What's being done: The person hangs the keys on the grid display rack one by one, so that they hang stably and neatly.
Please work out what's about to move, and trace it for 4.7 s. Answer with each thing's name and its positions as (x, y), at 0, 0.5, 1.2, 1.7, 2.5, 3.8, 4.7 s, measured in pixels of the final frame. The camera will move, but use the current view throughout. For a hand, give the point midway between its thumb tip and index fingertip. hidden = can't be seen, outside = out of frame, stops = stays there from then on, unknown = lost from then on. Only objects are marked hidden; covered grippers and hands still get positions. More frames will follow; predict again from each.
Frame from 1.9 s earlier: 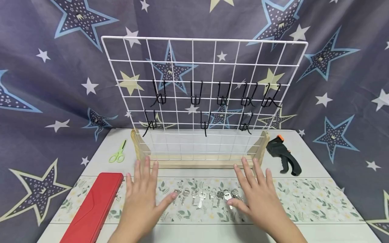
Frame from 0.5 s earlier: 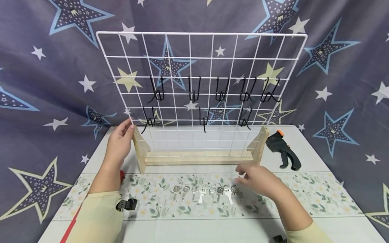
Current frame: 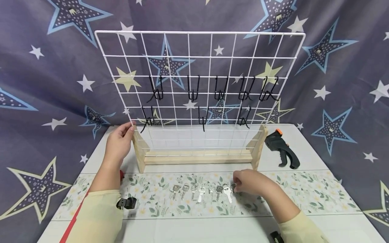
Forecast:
metal key with ring: (233, 189) (233, 189) (232, 188) (233, 187) (236, 169) (248, 137) (243, 129)
right hand: (230, 187) (228, 188) (227, 185) (228, 184) (230, 162) (247, 130) (243, 127)

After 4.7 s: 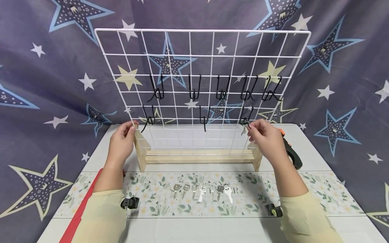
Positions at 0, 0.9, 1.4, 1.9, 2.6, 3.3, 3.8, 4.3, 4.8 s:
silver key with ring: (228, 192) (228, 192) (228, 192) (228, 192) (228, 192) (228, 194) (226, 191) (222, 179) (217, 164)
right hand: (244, 127) (243, 123) (241, 132) (226, 167) (221, 186) (221, 187) (225, 187) (218, 175) (214, 162)

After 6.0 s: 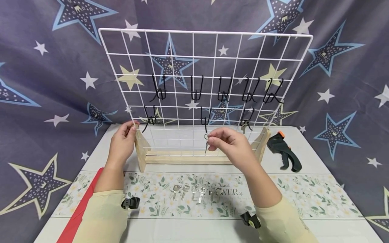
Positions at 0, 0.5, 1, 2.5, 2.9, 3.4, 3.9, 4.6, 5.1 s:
silver key with ring: (207, 144) (205, 139) (206, 135) (204, 127) stops
right hand: (205, 139) (203, 135) (204, 130) (203, 124) (204, 126) (205, 151) (211, 177) (214, 191) (214, 193)

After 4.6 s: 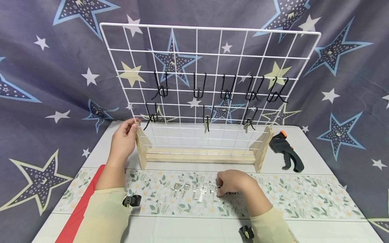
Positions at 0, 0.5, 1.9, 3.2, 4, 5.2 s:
metal key with ring: (219, 192) (219, 192) (214, 187) (199, 165) (191, 163) (166, 155)
right hand: (215, 190) (215, 192) (212, 183) (194, 160) (190, 160) (165, 149)

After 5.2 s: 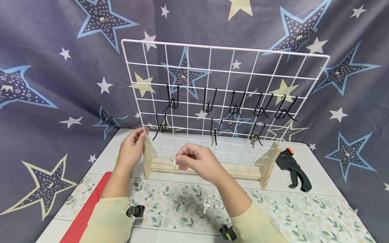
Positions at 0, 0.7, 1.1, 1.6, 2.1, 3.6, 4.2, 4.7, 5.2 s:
metal key with ring: (174, 164) (160, 153) (157, 148) (158, 141) (160, 135) (162, 132) stops
right hand: (173, 158) (158, 146) (154, 142) (156, 137) (158, 132) (173, 145) (200, 171) (209, 191) (212, 199)

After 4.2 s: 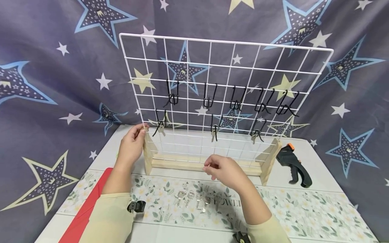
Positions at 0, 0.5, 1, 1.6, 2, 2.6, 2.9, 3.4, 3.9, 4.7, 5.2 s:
small silver key with ring: (216, 202) (216, 202) (216, 202) (219, 204) (220, 207) (222, 196) (225, 188) (236, 172) (261, 161) (294, 130) (293, 126)
right hand: (200, 168) (210, 187) (212, 196) (215, 196) (214, 196) (218, 191) (221, 182) (233, 167) (262, 154) (295, 125) (295, 118)

